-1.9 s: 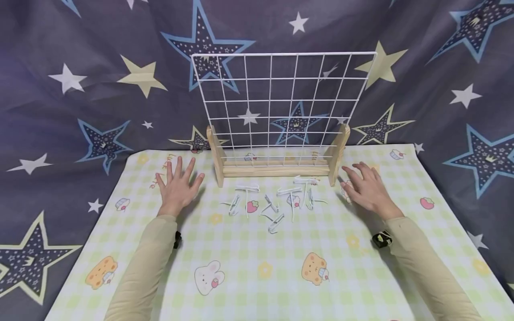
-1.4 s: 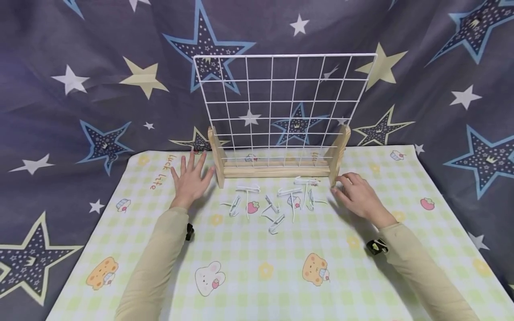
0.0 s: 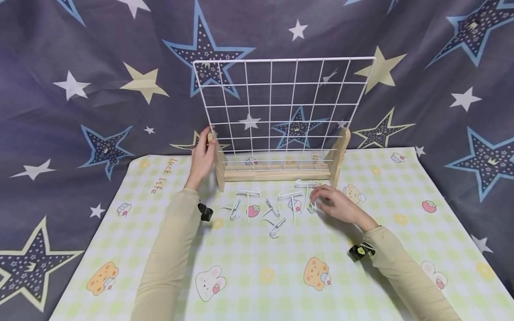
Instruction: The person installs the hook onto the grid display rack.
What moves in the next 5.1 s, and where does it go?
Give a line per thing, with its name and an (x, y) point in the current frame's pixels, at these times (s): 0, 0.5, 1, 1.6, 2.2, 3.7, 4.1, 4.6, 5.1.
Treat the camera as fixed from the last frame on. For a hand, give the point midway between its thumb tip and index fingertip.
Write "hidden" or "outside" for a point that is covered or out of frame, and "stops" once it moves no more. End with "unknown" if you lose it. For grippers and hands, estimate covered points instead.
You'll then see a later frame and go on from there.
white wire hook: (312, 205) (309, 204) (307, 205) (308, 205) (309, 196) (324, 155) (332, 141) (337, 130) (343, 115)
right hand: (308, 203) (304, 201) (304, 201) (304, 201) (307, 191) (323, 154) (332, 142) (335, 130) (342, 114)

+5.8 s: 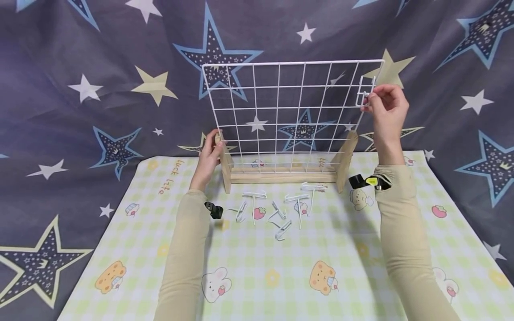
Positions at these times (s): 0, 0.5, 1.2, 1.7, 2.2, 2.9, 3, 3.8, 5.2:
right hand: (364, 93) (361, 96) (352, 117) (333, 141) (321, 156) (313, 170) (313, 173) (312, 184) (311, 184)

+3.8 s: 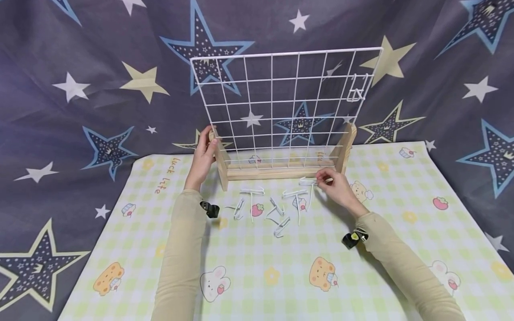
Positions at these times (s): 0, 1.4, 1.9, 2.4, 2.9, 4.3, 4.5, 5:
white wire hook: (312, 185) (313, 183) (313, 181) (314, 179) (311, 176) (287, 158) (284, 157) (284, 153)
right hand: (310, 180) (309, 180) (310, 178) (310, 175) (309, 172) (285, 155) (283, 154) (282, 150)

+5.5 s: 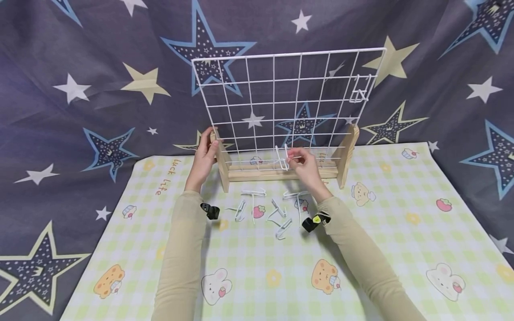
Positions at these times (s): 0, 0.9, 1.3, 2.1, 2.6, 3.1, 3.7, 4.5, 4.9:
white wire hook: (297, 197) (297, 197) (297, 197) (297, 197) (297, 197) (298, 197) (300, 195) (305, 182) (307, 178)
right hand: (281, 157) (283, 160) (286, 166) (292, 181) (293, 189) (294, 192) (297, 192) (303, 181) (304, 177)

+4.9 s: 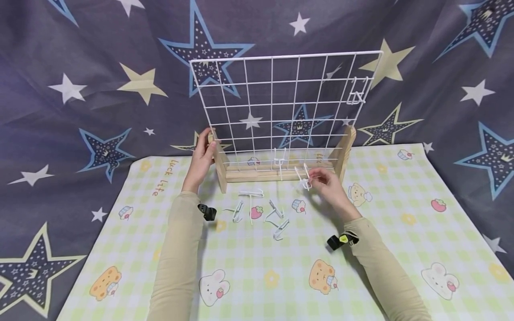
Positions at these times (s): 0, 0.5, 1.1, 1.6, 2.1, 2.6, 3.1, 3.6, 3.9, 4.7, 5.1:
white wire hook: (304, 179) (307, 175) (310, 165) (312, 156) (308, 149) (307, 141) (306, 137) (304, 130) stops
right hand: (302, 178) (306, 173) (310, 163) (311, 154) (307, 146) (307, 139) (305, 135) (303, 129) (302, 131) (302, 140) (299, 154)

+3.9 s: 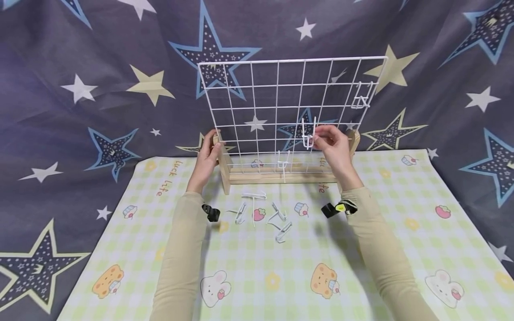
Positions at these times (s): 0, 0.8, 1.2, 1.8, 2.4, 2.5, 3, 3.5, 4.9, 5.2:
white wire hook: (283, 232) (283, 232) (283, 232) (283, 232) (283, 232) (283, 232) (283, 232) (283, 232) (298, 220) (302, 216)
right hand: (307, 134) (306, 143) (302, 157) (296, 174) (289, 187) (288, 189) (282, 199) (283, 213) (299, 214) (303, 209)

